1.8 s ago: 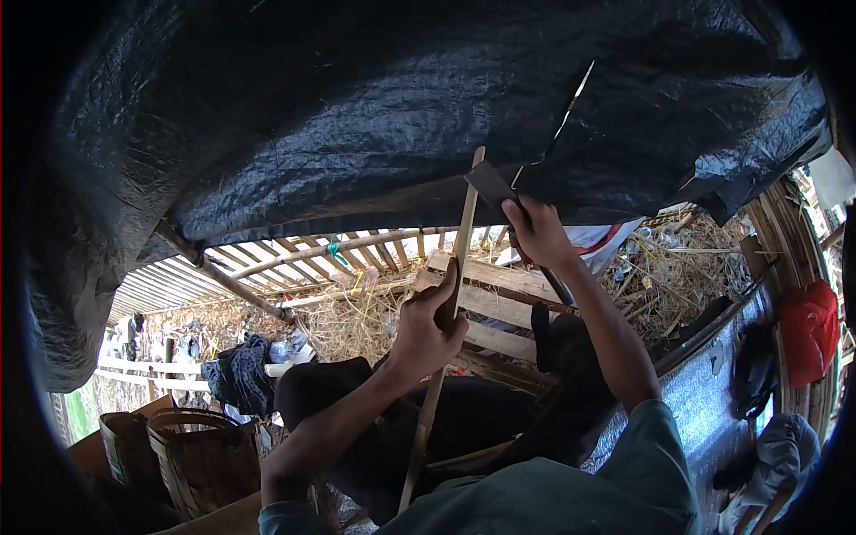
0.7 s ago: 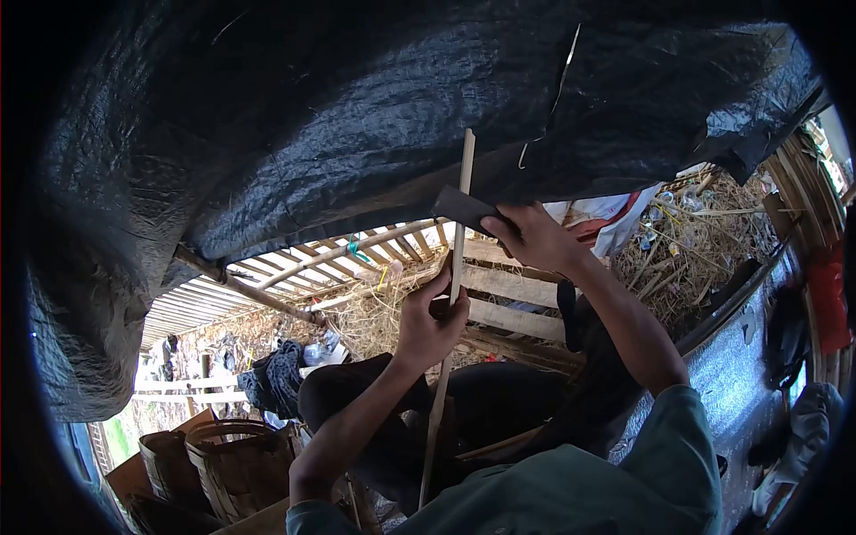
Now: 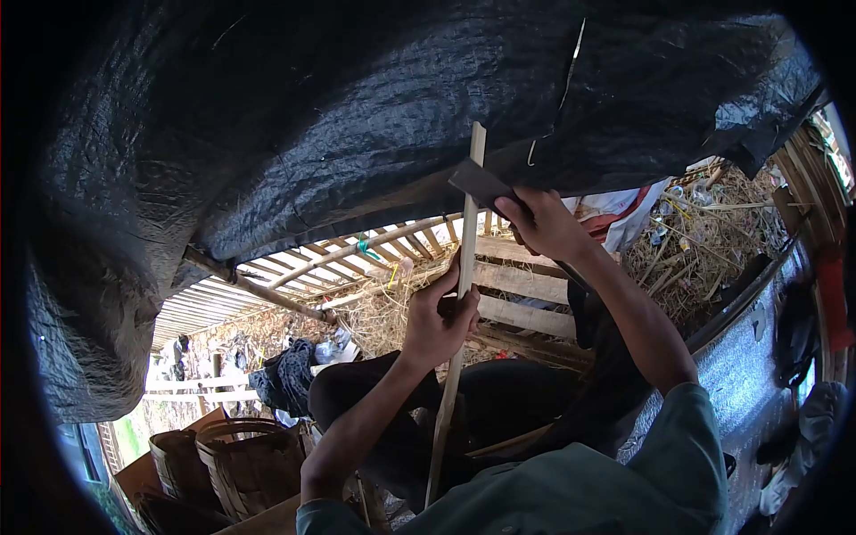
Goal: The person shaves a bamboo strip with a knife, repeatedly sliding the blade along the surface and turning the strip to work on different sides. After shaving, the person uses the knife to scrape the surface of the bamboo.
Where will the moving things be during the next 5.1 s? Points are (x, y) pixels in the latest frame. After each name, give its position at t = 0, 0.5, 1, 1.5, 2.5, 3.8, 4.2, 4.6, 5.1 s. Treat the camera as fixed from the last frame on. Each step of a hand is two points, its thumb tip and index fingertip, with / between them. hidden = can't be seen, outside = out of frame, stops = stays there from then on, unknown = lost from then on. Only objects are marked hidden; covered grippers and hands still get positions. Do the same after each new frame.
bamboo strip: (463, 289) (456, 288) (459, 288) (453, 283) (466, 279) (502, 296) (497, 296) (480, 295) (472, 294)
knife with metal handle: (515, 209) (503, 229) (506, 220) (503, 233) (522, 198) (554, 162) (551, 167) (530, 201) (530, 206)
left hand: (477, 291)/(467, 253) (470, 290)/(461, 252) (470, 292)/(464, 253) (462, 288)/(458, 249) (477, 285)/(470, 242) (510, 316)/(501, 272) (504, 316)/(499, 280) (484, 307)/(479, 268) (480, 298)/(478, 264)
right hand: (499, 201)/(516, 215) (487, 229)/(502, 229) (494, 215)/(509, 215) (488, 231)/(500, 233) (503, 187)/(515, 200) (532, 142)/(533, 156) (529, 150)/(533, 166) (510, 190)/(523, 203) (508, 198)/(515, 208)

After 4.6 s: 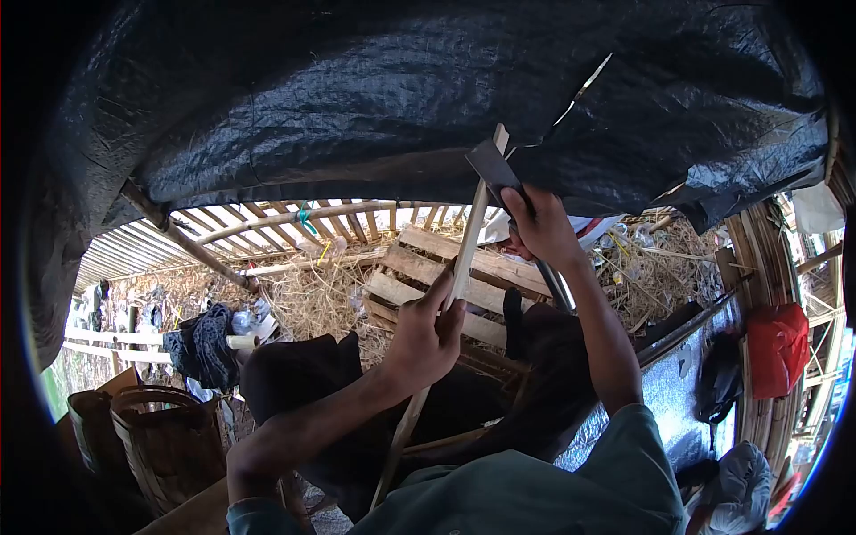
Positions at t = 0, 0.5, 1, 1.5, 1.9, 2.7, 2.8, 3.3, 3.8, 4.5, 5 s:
bamboo strip: (456, 292) (448, 289) (463, 304) (430, 292) (448, 299) (438, 294) (434, 293) (452, 290) (436, 284) stops
knife with metal handle: (522, 207) (521, 212) (541, 186) (485, 229) (528, 188) (513, 203) (503, 217) (532, 195) (501, 213) (507, 214) (518, 194)
left hand: (459, 304)/(459, 263) (457, 295)/(458, 258) (473, 308)/(468, 258) (441, 288)/(437, 241) (456, 305)/(448, 246) (441, 302)/(440, 246) (440, 293)/(436, 237) (460, 294)/(456, 236) (442, 291)/(436, 240) (442, 288)/(432, 239) (447, 290)/(441, 248)
right hand: (506, 191)/(512, 207) (503, 199)/(503, 210) (526, 162)/(524, 182) (465, 222)/(472, 222) (510, 166)/(513, 187) (498, 187)/(507, 202) (487, 203)/(496, 211) (520, 171)/(517, 187) (482, 204)/(490, 205) (487, 199)/(494, 208) (501, 174)/(503, 185)

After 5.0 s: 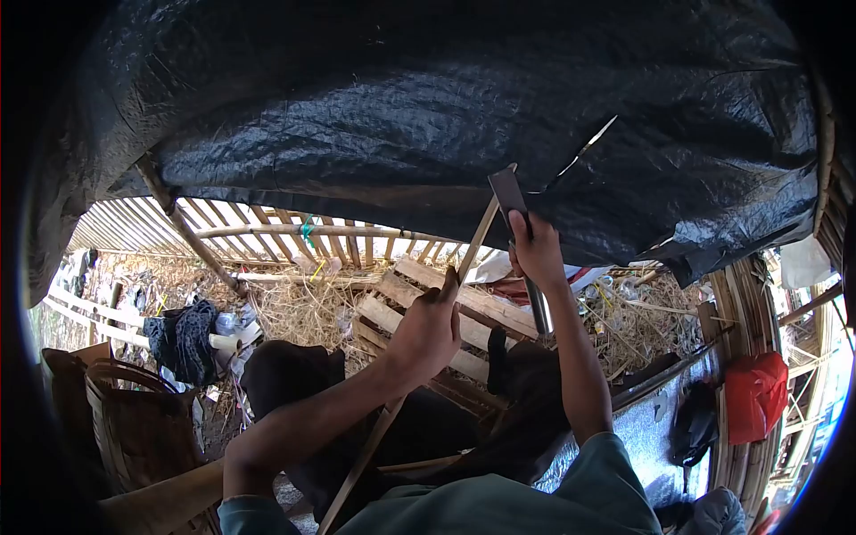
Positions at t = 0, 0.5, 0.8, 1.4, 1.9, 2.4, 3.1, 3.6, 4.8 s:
bamboo strip: (448, 302) (438, 296) (454, 302) (439, 291) (429, 302) (432, 297) (430, 322) (430, 326) (430, 313)
knife with metal handle: (523, 234) (498, 255) (526, 233) (502, 255) (481, 272) (489, 258) (490, 258) (485, 264) (507, 242)
left hand: (454, 310)/(452, 272) (440, 302)/(441, 264) (457, 308)/(453, 267) (443, 299)/(440, 267) (439, 299)/(433, 299) (441, 300)/(440, 302) (444, 299)/(447, 299) (427, 311)/(433, 339) (398, 344)/(402, 389)
right hand: (511, 215)/(510, 225) (485, 246)/(489, 242) (515, 207)/(514, 227) (488, 240)/(490, 255) (463, 273)/(470, 270) (475, 246)/(484, 252) (480, 246)/(485, 250) (462, 254)/(468, 264) (497, 232)/(499, 242)

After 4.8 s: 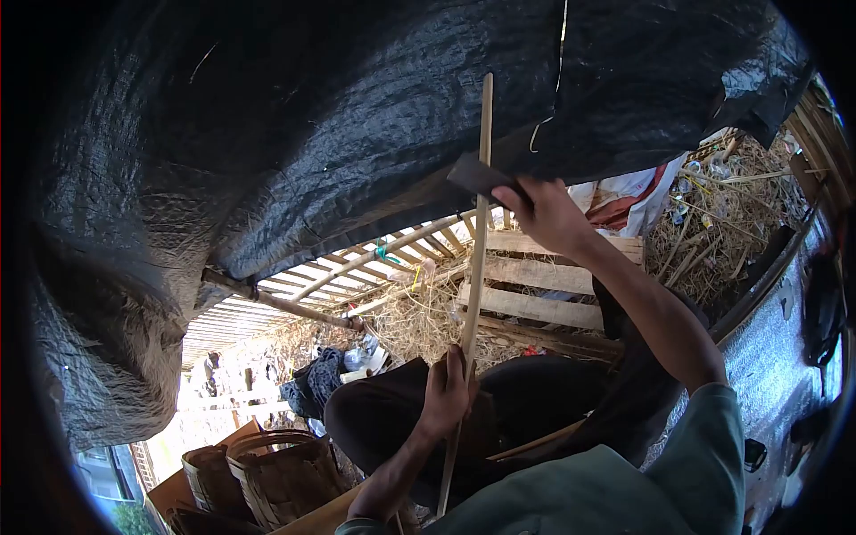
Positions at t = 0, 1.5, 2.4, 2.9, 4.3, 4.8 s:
bamboo strip: (473, 302) (443, 289) (446, 301) (469, 306) (451, 323) (467, 308)
knife with metal handle: (519, 195) (530, 252) (485, 325) (553, 155) (479, 299) (508, 240)
left hand: (449, 346)/(469, 387) (424, 325)/(456, 342) (452, 352)/(449, 337) (469, 359)/(467, 355) (463, 341)/(463, 342) (469, 333)/(483, 345)
right hand: (496, 193)/(515, 198) (525, 199)/(502, 200) (461, 347)/(472, 310) (539, 153)/(562, 157) (453, 316)/(484, 285) (488, 244)/(511, 233)

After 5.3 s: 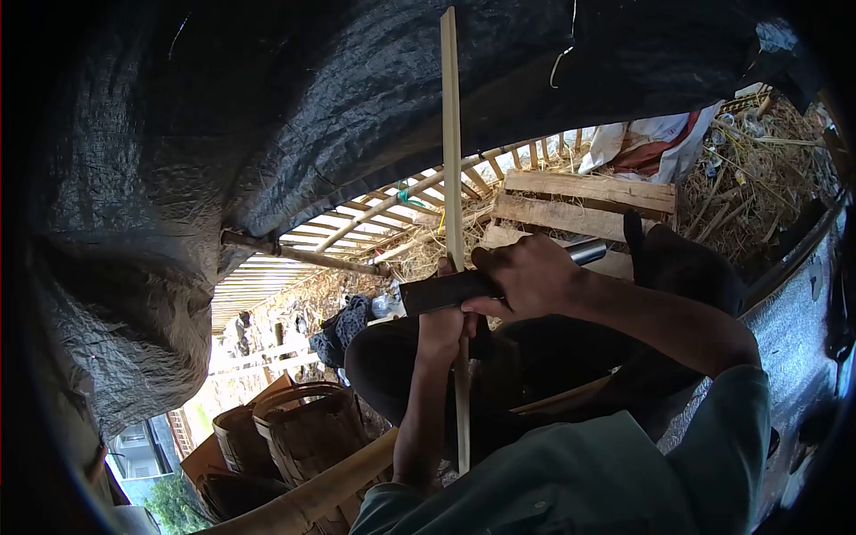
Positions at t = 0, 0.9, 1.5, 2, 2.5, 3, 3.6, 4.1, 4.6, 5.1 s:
bamboo strip: (456, 246) (474, 248) (461, 246) (478, 244) (506, 250) (487, 220) (532, 252) (507, 255) (529, 263) (511, 265)
knife with metal handle: (490, 282) (511, 175) (489, 278) (507, 189) (539, 100) (519, 235) (576, 74) (548, 180) (624, 74) (592, 98)
left hand: (439, 264)/(470, 289) (459, 265)/(490, 302) (461, 277)/(485, 301) (464, 265)/(490, 301) (496, 282)/(511, 313) (476, 272)/(495, 307) (517, 288)/(533, 313) (498, 288)/(513, 310) (514, 305)/(530, 332) (496, 291)/(514, 317)
right hand: (467, 306)/(485, 258) (485, 187)/(513, 157) (465, 296)/(492, 256) (475, 209)/(508, 170) (516, 105)/(560, 112) (498, 261)/(518, 215) (553, 72)/(574, 72) (533, 202)/(529, 164) (609, 59)/(627, 91) (560, 72)/(585, 106)

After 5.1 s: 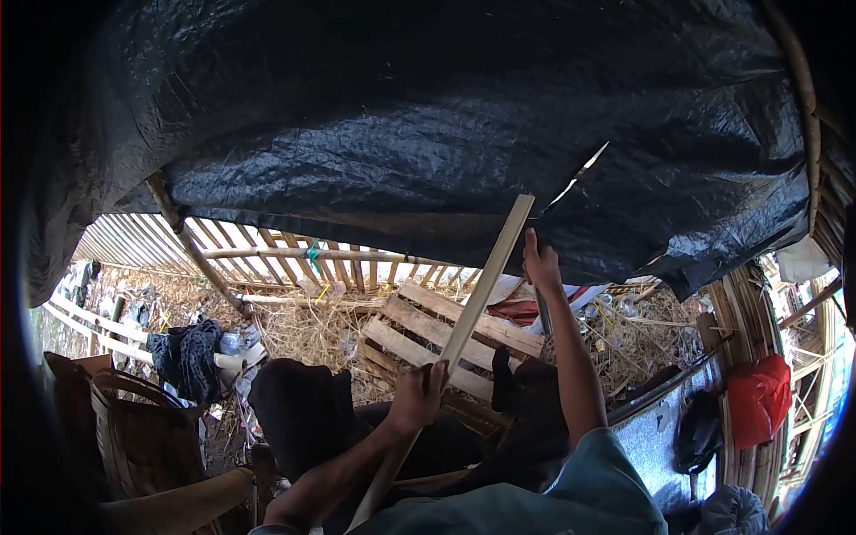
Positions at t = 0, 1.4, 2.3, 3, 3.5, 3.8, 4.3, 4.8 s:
bamboo strip: (455, 348) (426, 350) (431, 345) (429, 337) (443, 346) (435, 329) (447, 356) (446, 357)
knife with metal handle: (534, 257) (458, 339) (484, 294) (449, 353) (525, 259) (459, 344) (566, 256) (522, 258)
left hand: (439, 363)/(442, 388) (426, 356)/(420, 356) (429, 354)/(426, 365) (423, 361)/(423, 361) (436, 360)/(435, 376) (426, 354)/(428, 373) (439, 377)/(436, 401) (438, 377)/(438, 398)
right hand: (525, 232)/(523, 259) (440, 349)/(456, 326) (468, 294)/(486, 288) (432, 362)/(446, 334) (519, 259)/(522, 267) (446, 357)/(458, 333) (572, 233)/(557, 260) (504, 246)/(512, 260)

